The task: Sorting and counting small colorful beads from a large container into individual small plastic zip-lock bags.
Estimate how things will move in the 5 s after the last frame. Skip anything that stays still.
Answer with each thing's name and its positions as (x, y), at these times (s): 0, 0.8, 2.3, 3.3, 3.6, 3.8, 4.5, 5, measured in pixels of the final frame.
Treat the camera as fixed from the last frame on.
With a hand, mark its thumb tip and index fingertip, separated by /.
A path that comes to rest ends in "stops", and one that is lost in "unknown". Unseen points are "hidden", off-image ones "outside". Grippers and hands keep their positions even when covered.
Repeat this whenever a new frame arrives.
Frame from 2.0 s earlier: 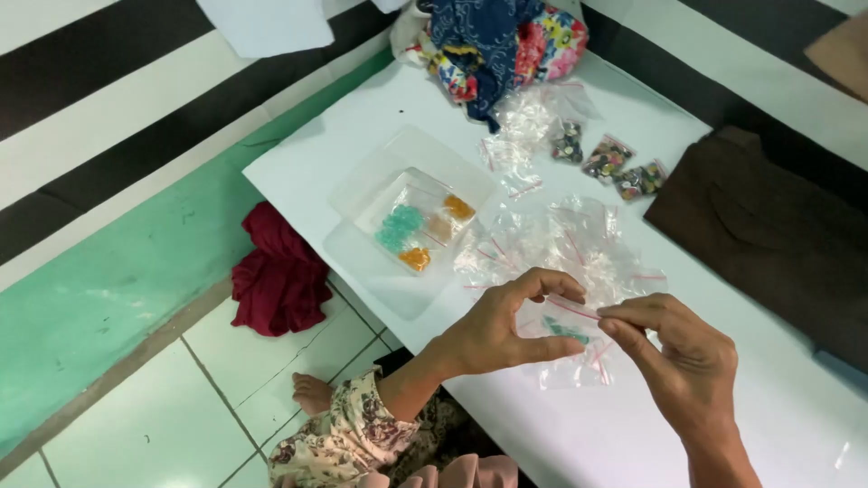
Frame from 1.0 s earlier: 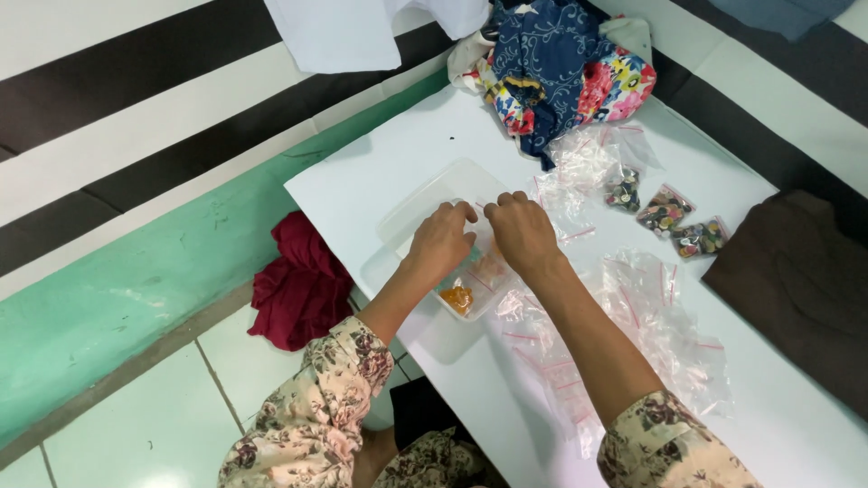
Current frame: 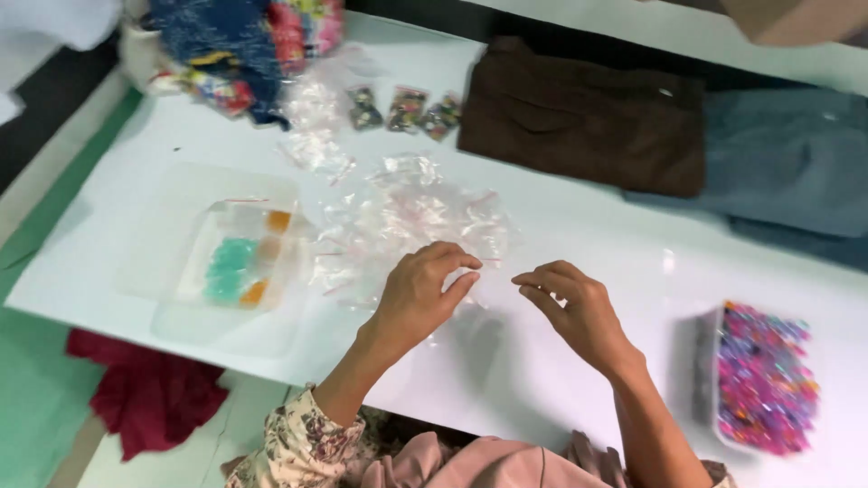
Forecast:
left hand: (473, 274)/(478, 266) (755, 349)/(751, 343) (547, 326)/(544, 320) (776, 360)/(775, 362) (770, 365)/(759, 361) (770, 364)/(763, 361) (760, 358)/(754, 356) (703, 373)/(715, 355)
right hand: (525, 292)/(518, 283) (809, 372)/(805, 366) (566, 331)/(562, 318) (817, 408)/(820, 396) (792, 402)/(795, 392) (783, 398)/(789, 394) (790, 395)/(791, 387) (755, 388)/(768, 367)

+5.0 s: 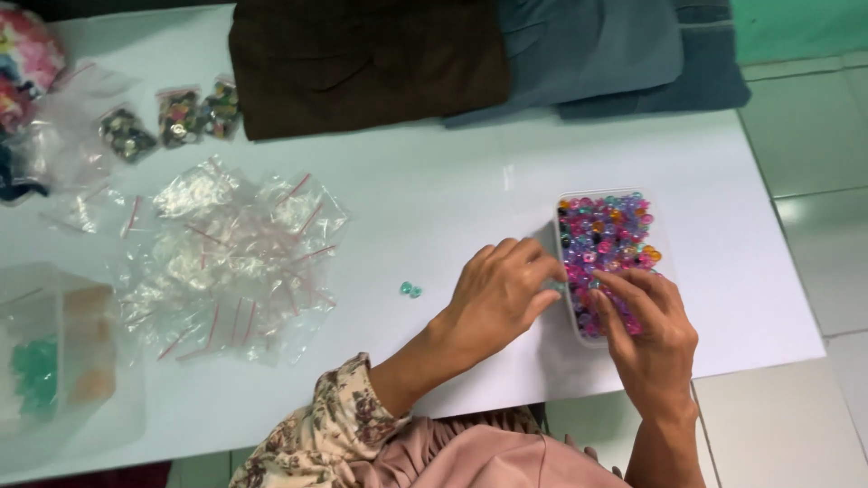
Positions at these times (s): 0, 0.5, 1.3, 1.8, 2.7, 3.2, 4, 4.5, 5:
teal bead: (557, 286) (409, 334) stops
teal bead: (594, 283) (429, 328) (421, 327) stops
teal bead: hidden hidden hidden hidden hidden hidden (594, 272) (399, 260) (396, 259)
teal bead: hidden hidden hidden hidden hidden hidden (606, 271) (421, 266) (407, 260)
left hand: (554, 297)/(558, 276) (414, 338)/(408, 327) (460, 318)/(459, 301) (594, 207)/(602, 201) (598, 199)/(598, 199) (590, 206)/(592, 208) (590, 282)/(591, 262) (395, 267)/(395, 255) (396, 269)/(400, 246)
right hand: (600, 295)/(603, 272) (439, 332)/(432, 319) (486, 342)/(478, 327) (646, 210)/(639, 200) (625, 215)/(623, 207) (617, 223)/(612, 213) (615, 276)/(615, 262) (426, 268)/(427, 261) (425, 264)/(422, 252)

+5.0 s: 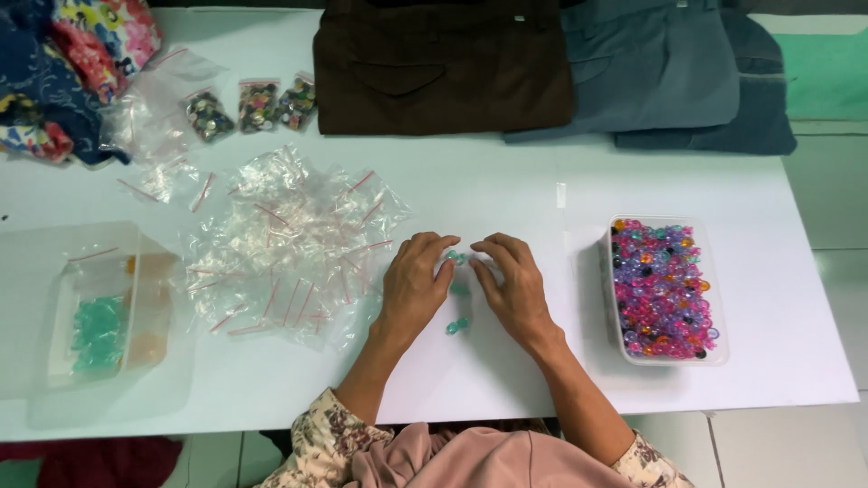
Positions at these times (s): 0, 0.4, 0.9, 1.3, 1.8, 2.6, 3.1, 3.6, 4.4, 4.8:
teal bead: hidden hidden hidden hidden (479, 344) (451, 353) hidden hidden hidden hidden
teal bead: hidden hidden hidden (666, 244) (512, 354) (460, 353) hidden hidden hidden hidden
left hand: (449, 263)/(455, 241) (592, 241)/(599, 233) (619, 222)/(621, 226) (639, 235)/(633, 234) (486, 348)/(477, 339) (456, 362)/(448, 344) (569, 298)/(571, 292) (600, 249)/(603, 245) (603, 252)/(603, 251) (601, 250)/(605, 253)
right hand: (477, 261)/(475, 249) (651, 260)/(648, 247) (658, 252)/(652, 244) (670, 250)/(671, 235) (516, 364)/(511, 342) (461, 359)/(461, 339) (599, 351)/(602, 327) (629, 272)/(634, 262) (636, 271)/(636, 258) (640, 261)/(643, 252)

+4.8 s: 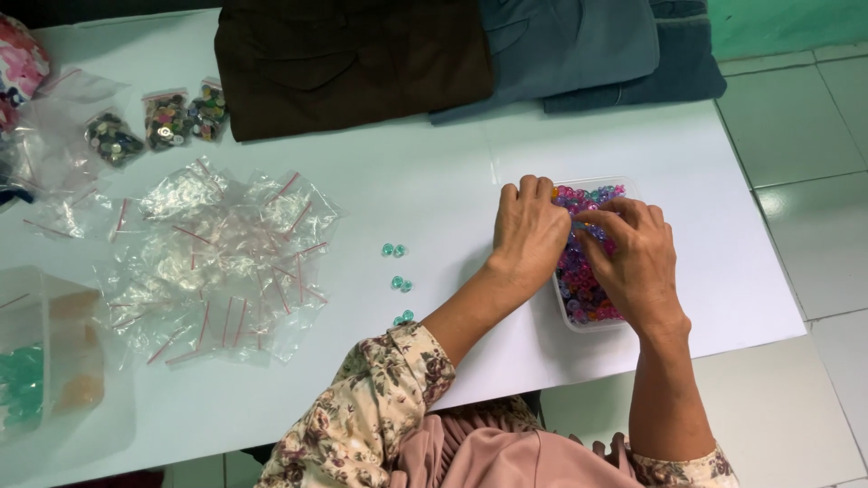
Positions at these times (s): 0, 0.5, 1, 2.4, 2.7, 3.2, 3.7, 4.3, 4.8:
small clear zip-lock bag with red seal: hidden hidden hidden (312, 360) (322, 381) (353, 376) (348, 387) (333, 386) (333, 386)
teal bead: hidden hidden (391, 228) (379, 242) stops
teal bead: hidden (542, 214) (395, 228) (387, 240) stops
left hand: (543, 225)/(547, 227) (502, 203)/(506, 200) (393, 234)/(389, 227) (285, 390)/(296, 390) (277, 376)/(342, 384) (364, 382)/(360, 378) (374, 396)/(358, 373) (350, 419)/(357, 358) (352, 419)/(356, 356)
right hand: (579, 231)/(581, 221) (545, 221)/(546, 205) (404, 233)/(402, 220) (329, 336)/(333, 334) (356, 380)/(338, 387) (385, 365)/(376, 355) (369, 392)/(367, 394) (416, 359)/(403, 347) (403, 362)/(390, 348)

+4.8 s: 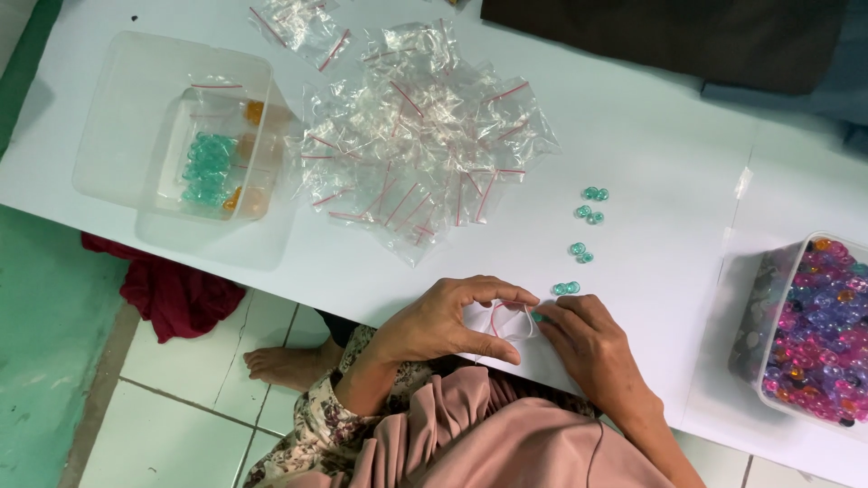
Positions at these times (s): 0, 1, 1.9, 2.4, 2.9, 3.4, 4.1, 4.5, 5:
small clear zip-lock bag with red seal: (502, 320) (505, 314) (513, 317) (512, 308) (510, 304) (513, 304) (503, 303) (509, 303) (511, 305)
teal bead: (578, 249) (578, 249) (578, 249) (578, 249) (556, 264) hidden hidden hidden hidden
teal bead: (585, 258) (585, 258) (585, 258) (585, 258) (565, 268) hidden hidden hidden hidden
teal bead: (559, 289) (559, 289) (534, 320) hidden hidden hidden hidden hidden hidden
teal bead: (572, 287) (572, 287) (543, 324) hidden hidden hidden hidden hidden hidden
teal bead: (583, 211) (583, 211) (583, 211) (583, 211) (583, 211) (583, 211) (562, 254) (547, 284) hidden
teal bead: (595, 218) (595, 218) (595, 218) (595, 218) (595, 218) (595, 218) (573, 258) (557, 286) hidden
left hand: (515, 363)/(535, 302) (521, 356)/(536, 291) (535, 360)/(552, 294) (527, 348)/(541, 284) (530, 344)/(543, 282) (533, 346)/(548, 284) (522, 342)/(533, 279) (530, 344)/(541, 280) (531, 345)/(542, 280)
right hand: (545, 324)/(541, 305) (585, 307)/(588, 283) (545, 336)/(546, 310) (596, 272)/(603, 246) (560, 273)/(560, 258) (582, 286)/(584, 263) (564, 227)/(560, 216) (548, 293)/(543, 273) (621, 223)/(631, 201)

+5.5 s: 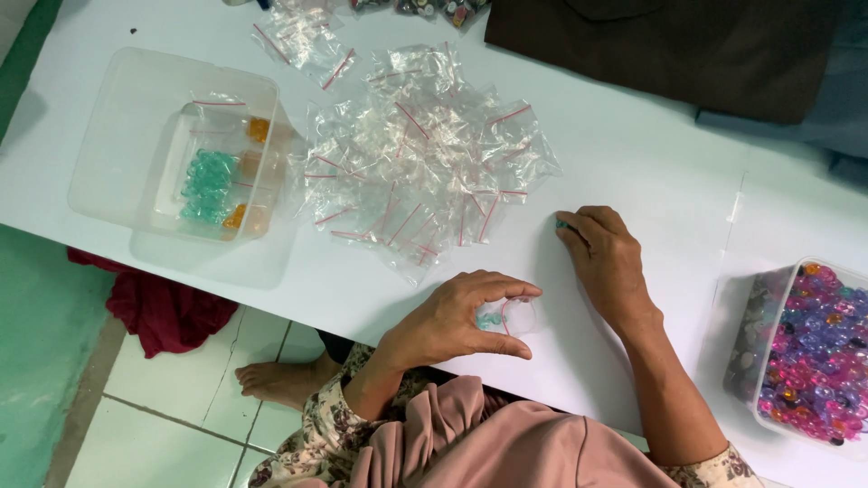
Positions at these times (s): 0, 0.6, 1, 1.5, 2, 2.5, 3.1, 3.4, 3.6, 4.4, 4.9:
small clear zip-lock bag with red seal: (509, 317) (509, 306) (564, 274) (604, 220) (612, 225) (613, 223) (611, 217) (611, 227) (614, 223) (617, 215) (610, 212)
left hand: (527, 358)/(538, 294) (520, 343)/(541, 289) (570, 246)/(595, 252) (583, 250)/(601, 219) (583, 232)/(585, 222) (589, 222)/(589, 202) (585, 224)/(579, 227) (575, 231)/(573, 229) (581, 235)/(579, 229) (590, 241)/(583, 236) (596, 240)/(592, 227)
right hand: (567, 228)/(566, 216) (576, 297)/(546, 284) (591, 291)/(594, 270) (610, 236)/(619, 211) (595, 236)/(598, 222) (593, 238)/(592, 241) (599, 240)/(596, 250) (590, 248)/(594, 247) (593, 250)/(594, 255) (611, 241)/(604, 247) (613, 240)/(608, 250)

